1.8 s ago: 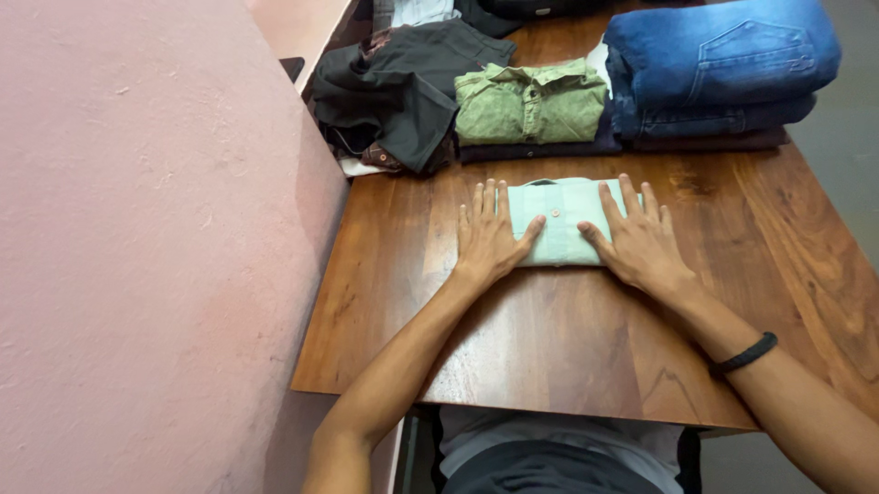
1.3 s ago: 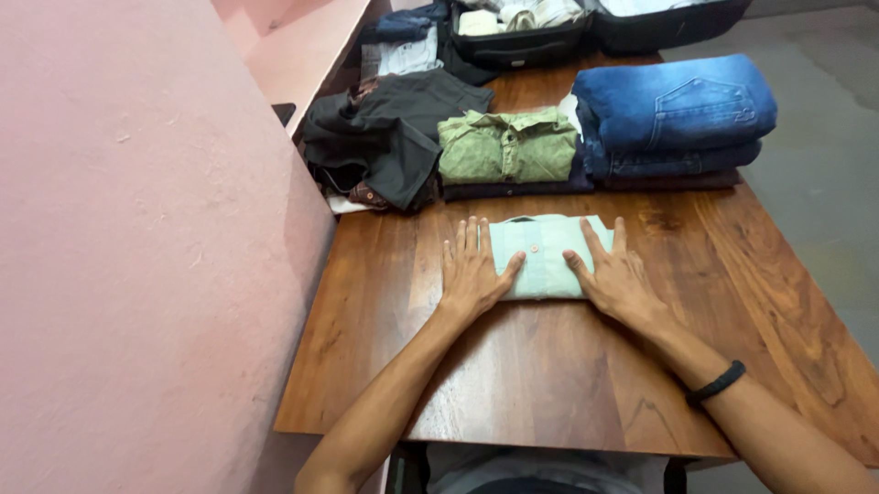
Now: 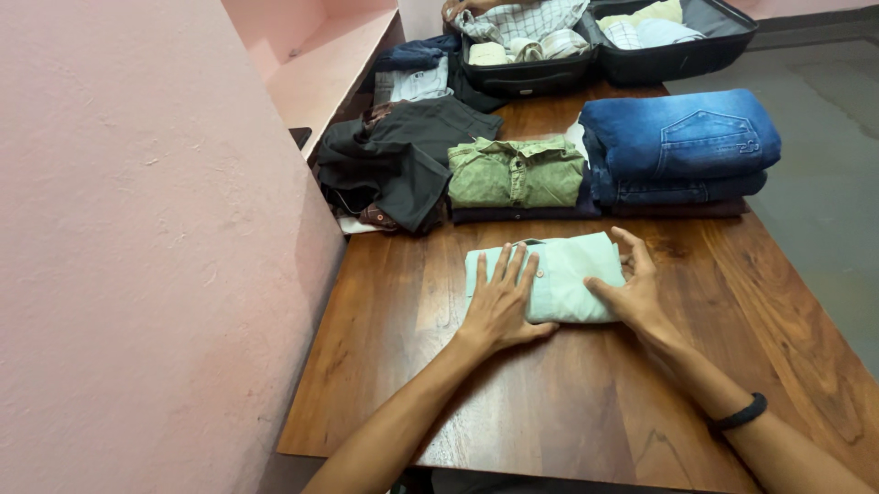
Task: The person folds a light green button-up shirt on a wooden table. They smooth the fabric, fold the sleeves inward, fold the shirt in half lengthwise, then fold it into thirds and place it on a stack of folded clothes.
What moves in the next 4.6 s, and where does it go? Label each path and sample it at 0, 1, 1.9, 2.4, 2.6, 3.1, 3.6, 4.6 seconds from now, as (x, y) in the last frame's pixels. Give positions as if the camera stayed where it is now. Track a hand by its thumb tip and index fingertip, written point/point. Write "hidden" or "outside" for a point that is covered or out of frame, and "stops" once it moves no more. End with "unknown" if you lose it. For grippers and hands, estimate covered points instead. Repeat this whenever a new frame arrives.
light green button-up shirt: (549, 280) (541, 233) (571, 251) (550, 252) (541, 206) (512, 126) stops
left hand: (555, 331)/(530, 252) (519, 273)/(504, 235) (494, 249)/(506, 243) (490, 241)/(486, 236) (480, 205)/(476, 199) (458, 122)/(451, 124) (462, 127)/(448, 127) (477, 119)/(460, 98)
right hand: (586, 279)/(614, 230) (584, 296)/(611, 226) (613, 265)/(615, 249) (601, 249)/(598, 240) (592, 208)/(591, 199) (560, 121)/(573, 114) (563, 123)/(582, 106) (538, 102)/(554, 89)

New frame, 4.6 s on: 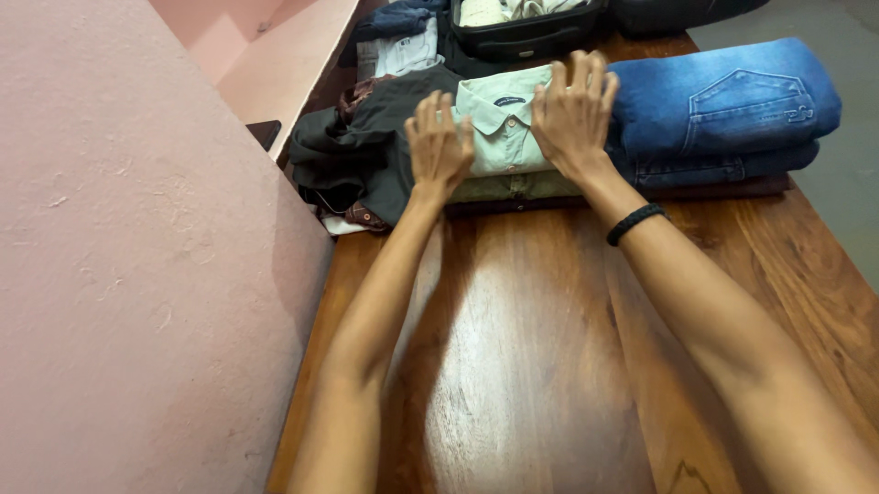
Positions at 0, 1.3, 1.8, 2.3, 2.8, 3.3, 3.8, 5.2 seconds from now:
dark gray garment: (375, 141) (375, 141) (379, 123) (381, 116) (370, 97) (317, 82) (291, 92) (310, 162)
black shorts with white piping: (336, 195) (336, 195) (336, 195) (336, 195) (362, 158) (359, 122) (330, 109) (378, 172)
left hand: (467, 119)/(444, 95) (481, 137)/(480, 93) (406, 205)/(400, 146) (386, 174)/(385, 151) (347, 94)/(324, 97) (260, 54)/(252, 59) (214, 39)/(211, 50) (278, 65)/(281, 80)
right hand: (537, 93)/(555, 73) (496, 140)/(519, 93) (494, 143)/(518, 94) (497, 141)/(521, 93) (499, 143)/(523, 94) (500, 143)/(524, 94) (495, 148)/(516, 100) (430, 204)/(423, 201)

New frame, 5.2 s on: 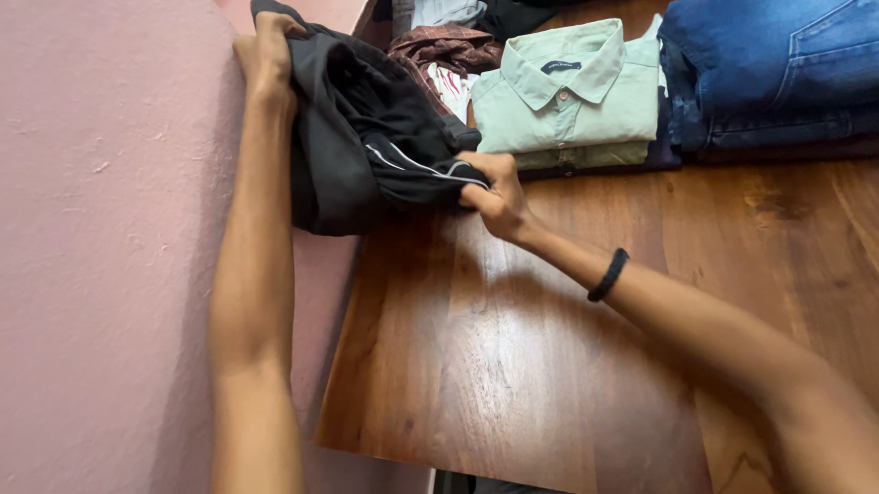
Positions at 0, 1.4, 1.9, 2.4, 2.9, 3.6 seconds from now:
dark gray garment: (330, 137) (389, 118) stops
black shorts with white piping: (409, 154) (559, 305) (612, 308) (604, 309) (615, 311) (626, 320)
left hand: (292, 22)/(295, 40) (478, 122)/(479, 116) (547, 275)/(554, 267) (477, 211)/(495, 216) (454, 205)/(471, 201) (493, 247)/(495, 249)
right hand: (465, 189)/(457, 184) (630, 275)/(597, 252) (681, 231)/(671, 207) (679, 253)/(663, 257) (695, 290)/(696, 261) (708, 291)/(704, 221)

